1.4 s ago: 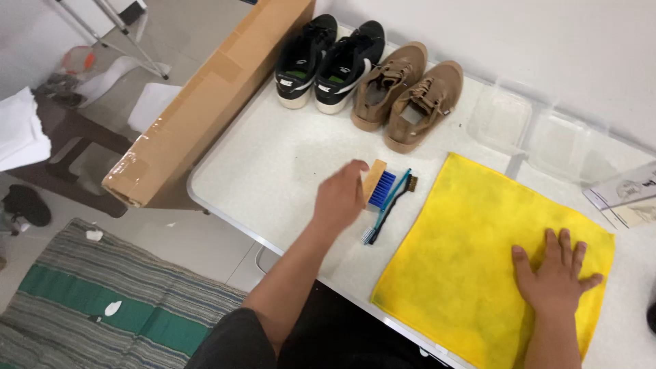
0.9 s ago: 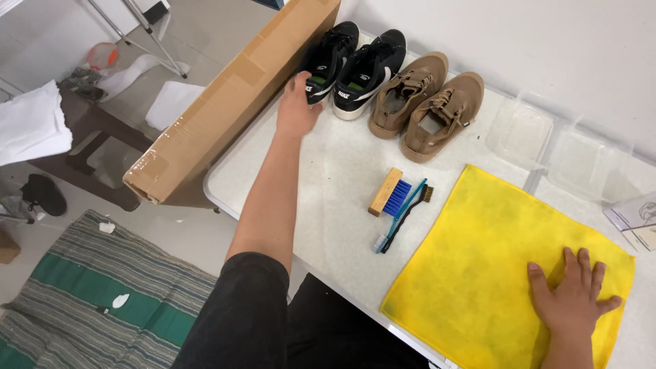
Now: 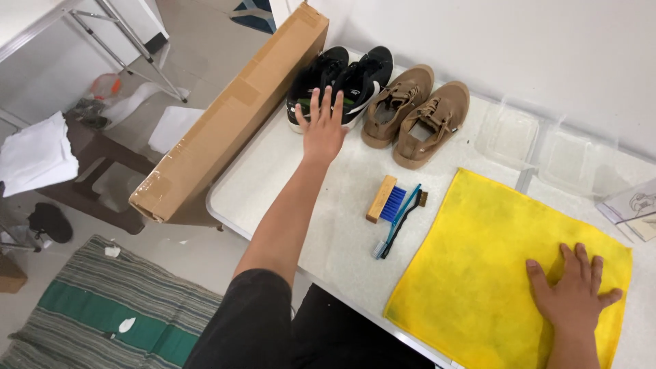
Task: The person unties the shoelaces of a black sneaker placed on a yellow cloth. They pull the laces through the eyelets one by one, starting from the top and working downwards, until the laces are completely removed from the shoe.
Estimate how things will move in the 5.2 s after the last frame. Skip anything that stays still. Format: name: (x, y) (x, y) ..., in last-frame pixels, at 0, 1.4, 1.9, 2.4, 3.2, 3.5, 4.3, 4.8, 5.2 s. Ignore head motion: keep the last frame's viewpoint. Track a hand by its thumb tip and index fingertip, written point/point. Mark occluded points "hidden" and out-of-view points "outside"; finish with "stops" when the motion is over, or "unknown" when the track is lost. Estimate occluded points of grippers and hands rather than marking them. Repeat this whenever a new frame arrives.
black Nike sneaker: (363, 82) (523, 294) (514, 301) (517, 299) (506, 303) (506, 293) (512, 303) (531, 317) (528, 315)
black shoelace: (369, 67) (542, 272) (530, 282) (528, 281) (520, 277) (522, 269) (527, 286) (546, 304) (549, 302)
left hand: (346, 128)/(340, 93) outside/(498, 351) (506, 290)/(504, 285) (500, 259)/(495, 274) (460, 277)/(492, 280) (492, 272)/(513, 271) (486, 291)/(489, 267) (518, 320)/(532, 288) (487, 295)/(527, 290)
right hand: (532, 263)/(563, 248) (585, 272)/(571, 262) (543, 294)/(541, 296) (511, 311)/(556, 308) (540, 330)/(542, 330) (556, 322)/(552, 318) (518, 318)/(529, 315) (555, 349)/(566, 345) (566, 347)/(565, 340)

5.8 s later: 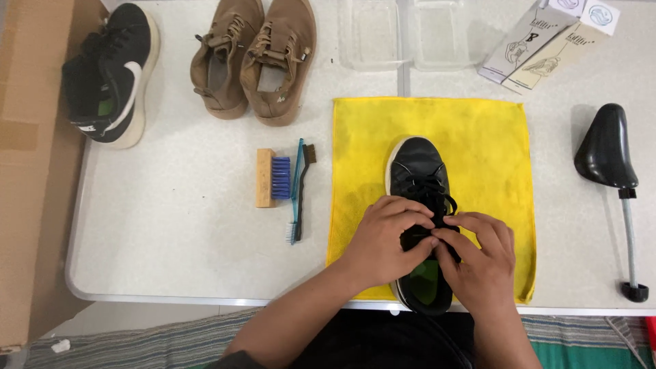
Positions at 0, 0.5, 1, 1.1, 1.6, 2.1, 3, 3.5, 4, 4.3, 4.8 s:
black shoelace: (430, 203) (454, 226) (419, 221) (420, 220) (430, 211) (421, 200) (433, 214) (422, 202) (421, 205) (431, 203) (426, 201)
left hand: (434, 237)/(433, 228) (437, 236)/(434, 234) (336, 203)/(346, 214) (307, 189)/(316, 189) (330, 174)/(297, 129) (448, 239)/(444, 237) (384, 170)/(381, 164) (438, 232)/(441, 236) (435, 206)/(437, 212) (419, 203)/(423, 216) (379, 199)/(395, 200)
right hand: (441, 231)/(436, 231) (651, 234)/(638, 223) (518, 241)/(516, 236) (573, 232)/(558, 236) (509, 256)/(528, 243) (459, 249)/(473, 238) (450, 246)/(463, 231) (451, 247)/(463, 236) (448, 248)/(462, 236) (451, 247)/(462, 232) (472, 245)/(477, 231)

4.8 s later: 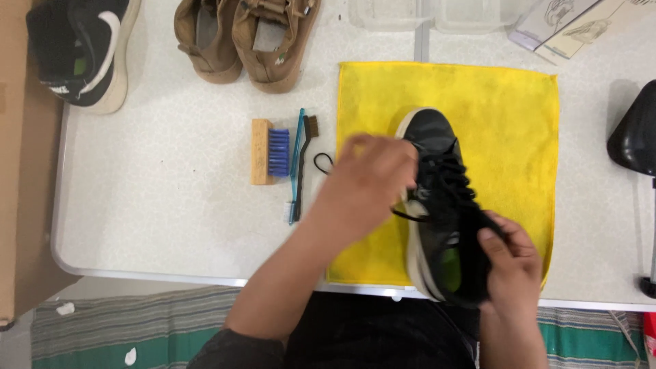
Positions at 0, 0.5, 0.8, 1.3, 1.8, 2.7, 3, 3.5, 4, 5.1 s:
black Nike sneaker: (444, 207) (436, 210) (435, 210) (454, 206) (454, 205) (440, 205) (439, 204) (437, 205) (429, 207) (442, 207)
black shoelace: (446, 187) (425, 193) (425, 193) (425, 193) (425, 193) (457, 192) (450, 194) (472, 211) (429, 199) (454, 205)
left hand: (387, 180)/(406, 182) (400, 174)/(415, 160) (410, 186)/(409, 154) (407, 182)/(428, 170) (412, 200)/(448, 170) (429, 216)/(438, 207) (424, 218)/(436, 206) (434, 220)/(442, 206) (396, 177)/(419, 181) (423, 196)/(437, 173)
right hand: (483, 231)/(490, 216) (471, 234)/(487, 217) (473, 232)/(488, 217) (512, 226)/(522, 212) (500, 230)/(515, 215) (520, 200)/(526, 185) (456, 224)/(461, 220) (624, 205)/(570, 187) (450, 231)/(445, 206) (484, 280)/(470, 282)

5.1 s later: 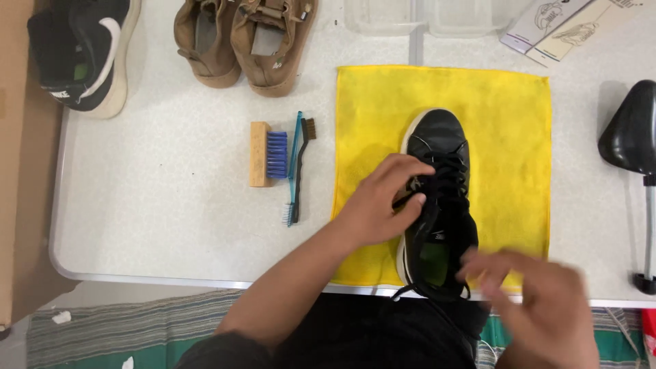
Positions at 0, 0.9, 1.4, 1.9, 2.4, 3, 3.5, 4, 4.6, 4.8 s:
black shoelace: (447, 200) (448, 190) (501, 238) (466, 214) (462, 204) (468, 204) (497, 188) (470, 180) (460, 220) (461, 212)
left hand: (420, 196)/(433, 173) (443, 210)/(447, 196) (437, 212)/(438, 198) (448, 206)/(454, 203) (446, 173)/(442, 174) (470, 164)/(463, 184) (482, 209)/(478, 190) (483, 181)/(482, 168) (471, 211)/(505, 208) (450, 192)/(498, 182)
right hand: (480, 277)/(467, 280) (456, 202)/(451, 196) outside/(601, 272) outside (477, 236)/(479, 215) (510, 230)/(474, 202) (548, 155)/(543, 168) (519, 180)/(506, 175) (486, 216)/(488, 200) (474, 208)/(467, 197)

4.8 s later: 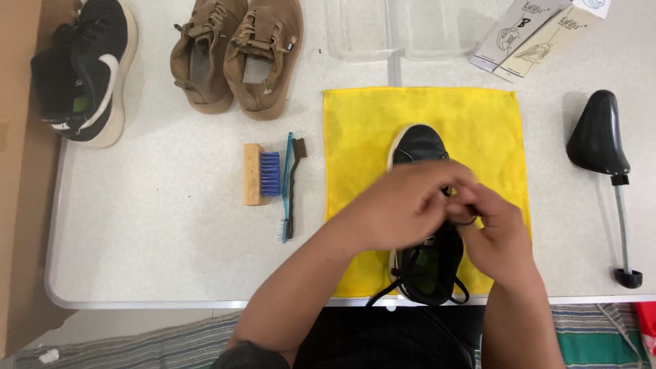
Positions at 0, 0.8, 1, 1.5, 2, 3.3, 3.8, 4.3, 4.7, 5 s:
black Nike sneaker: (424, 215) (426, 214) (429, 214) (426, 214) (426, 215) (427, 212) (431, 214) (444, 212) (430, 211) (426, 212)
black shoelace: (446, 217) (442, 207) (434, 196) (426, 195) (439, 202) (437, 182) (452, 193) (421, 191) (433, 189) (420, 184)
left hand: (433, 199)/(475, 187) (423, 187)/(419, 186) (418, 199)/(412, 196) (424, 206)/(413, 201) (464, 174)/(456, 176) (420, 177)/(431, 169) (452, 193)/(451, 192) (380, 203)/(409, 223) (332, 247)/(380, 278) (381, 197)/(413, 199)
right hand: (459, 215)/(452, 204) (498, 199)/(484, 197) (438, 205)/(435, 194) (434, 199)/(430, 197) (440, 206)/(450, 196) (442, 209)/(442, 193) (478, 199)/(487, 192) (564, 292)/(547, 255) (439, 207)/(442, 181) (442, 196)/(441, 193)

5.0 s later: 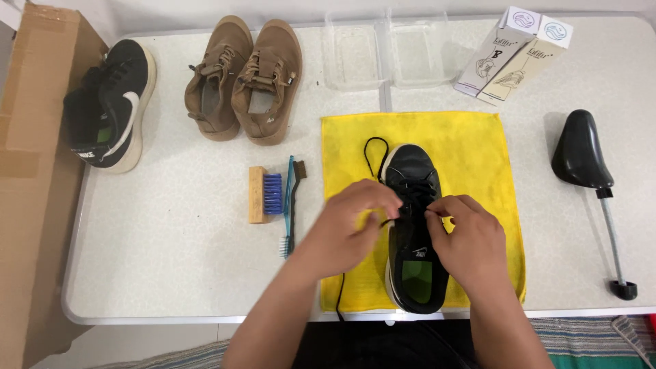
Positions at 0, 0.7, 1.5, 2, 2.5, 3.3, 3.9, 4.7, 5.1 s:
black Nike sneaker: (414, 229) (424, 232) (426, 233) (412, 231) (411, 232) (408, 230) (408, 230) (402, 231) (401, 232)
black shoelace: (408, 203) (437, 203) (446, 204) (431, 196) (433, 196) (469, 192) (429, 192) (415, 191) (424, 191)
left hand: (370, 215)/(398, 215) (432, 206)/(430, 206) (417, 212)/(419, 204) (413, 210)/(413, 197) (416, 210)/(417, 196) (411, 209)/(414, 201) (412, 186)/(409, 181) (397, 205)/(390, 207) (419, 191)/(423, 183)
right hand: (432, 214)/(431, 211) (453, 224)/(451, 214) (453, 218)/(449, 212) (448, 200)/(447, 188) (431, 211)/(435, 211) (542, 173)/(541, 178) (442, 199)/(446, 206) (439, 217)/(447, 206) (414, 227)/(420, 212)

